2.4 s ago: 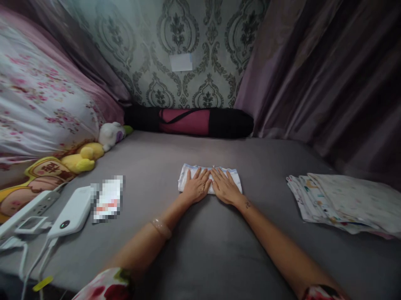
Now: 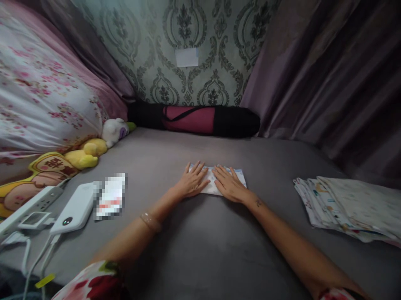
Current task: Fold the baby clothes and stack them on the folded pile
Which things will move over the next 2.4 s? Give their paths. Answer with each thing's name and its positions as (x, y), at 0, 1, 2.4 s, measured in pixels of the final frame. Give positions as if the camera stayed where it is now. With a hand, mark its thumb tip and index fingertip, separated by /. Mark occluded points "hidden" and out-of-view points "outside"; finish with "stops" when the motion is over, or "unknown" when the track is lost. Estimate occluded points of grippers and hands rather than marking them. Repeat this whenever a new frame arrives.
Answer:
left hand: (209, 181)/(209, 170) (194, 170)/(194, 163) (184, 164)/(187, 161)
right hand: (215, 182)/(211, 171) (229, 178)/(228, 168) (188, 178)/(188, 167)

